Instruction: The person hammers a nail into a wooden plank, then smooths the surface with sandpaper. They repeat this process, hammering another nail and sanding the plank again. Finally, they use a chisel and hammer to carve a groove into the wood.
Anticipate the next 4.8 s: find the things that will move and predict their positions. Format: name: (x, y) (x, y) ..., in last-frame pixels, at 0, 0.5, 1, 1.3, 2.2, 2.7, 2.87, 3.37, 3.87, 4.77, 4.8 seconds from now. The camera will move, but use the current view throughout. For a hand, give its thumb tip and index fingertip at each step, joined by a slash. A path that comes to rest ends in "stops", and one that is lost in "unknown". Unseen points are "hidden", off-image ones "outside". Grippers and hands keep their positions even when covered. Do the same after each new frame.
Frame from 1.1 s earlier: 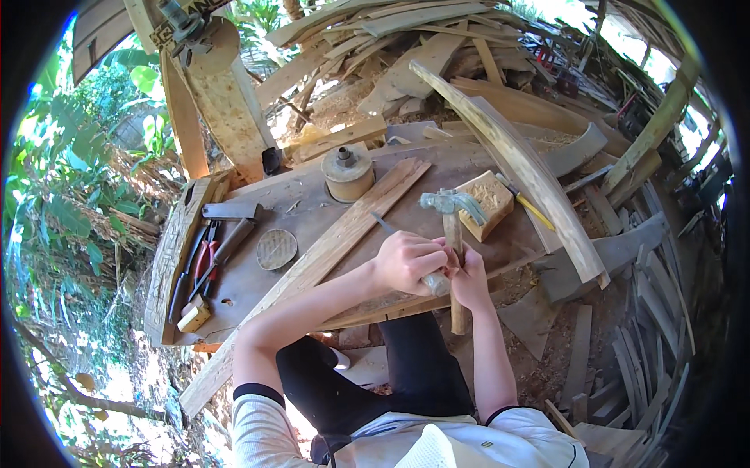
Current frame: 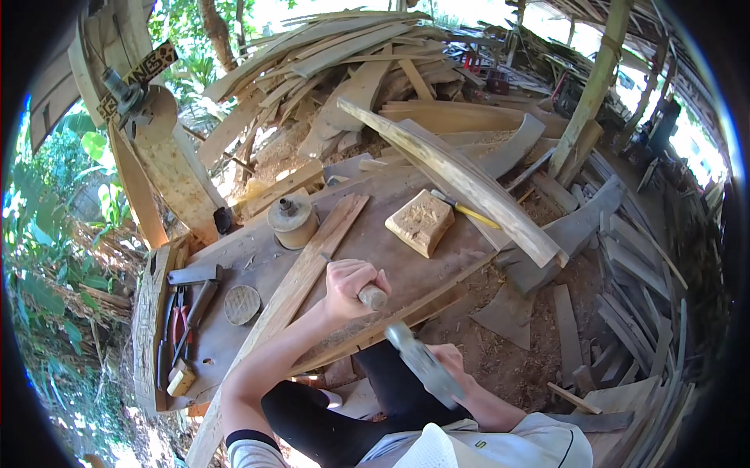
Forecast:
claw hammer with wooden handle: (427, 367) (440, 372) (445, 377) (427, 348) (441, 330) (476, 342) (483, 367) (432, 353) (421, 339) (401, 264) (398, 265)
chisel with wooden handle: (356, 283) (361, 289) (363, 290) (360, 289) (285, 236) (352, 280) (359, 281) (344, 278) (332, 270) (232, 268) (236, 273)
left hand: (384, 276)/(368, 287) (388, 286)/(375, 295) (388, 287)/(375, 295) (389, 286)/(376, 294) (306, 221)/(304, 235) (377, 278)/(366, 283) (381, 283)/(370, 286) (367, 271)/(354, 280) (351, 256)/(339, 270) (251, 246)/(248, 264) (258, 253)/(254, 268)
right hand: (412, 370)/(416, 358) (415, 372)/(421, 370) (407, 372)/(412, 361) (418, 361)/(419, 368) (437, 343)/(426, 351) (465, 364)/(445, 346) (452, 380)/(441, 362) (402, 358)/(404, 351) (401, 349)/(398, 348) (398, 271)/(390, 286) (396, 270)/(389, 285)

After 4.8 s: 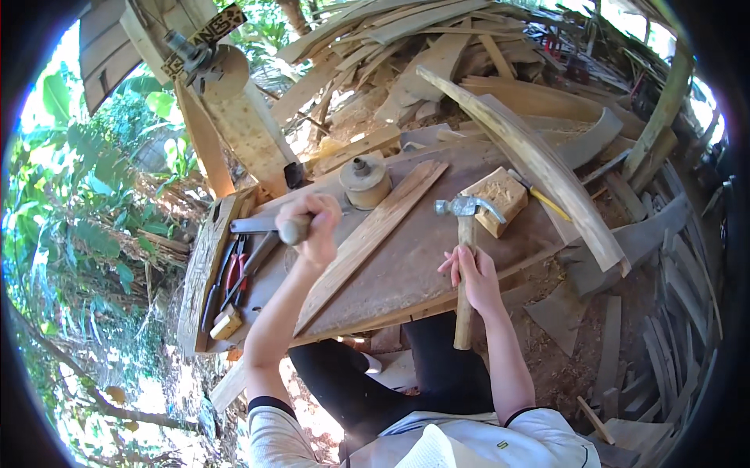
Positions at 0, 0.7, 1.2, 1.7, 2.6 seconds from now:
claw hammer with wooden handle: (465, 240) (469, 240) (473, 247) (462, 363) (438, 340)
chisel with wooden handle: (301, 226) (353, 255) (395, 263) stops
left hand: (326, 208)/(321, 223) (376, 246)/(367, 252) (420, 268)/(407, 269) (417, 267)/(403, 270) (421, 274)/(406, 272)
right hand: (462, 245)/(453, 259) (465, 244)/(454, 258) (468, 262)/(459, 270) (442, 360)/(447, 345) (438, 352)/(440, 339)

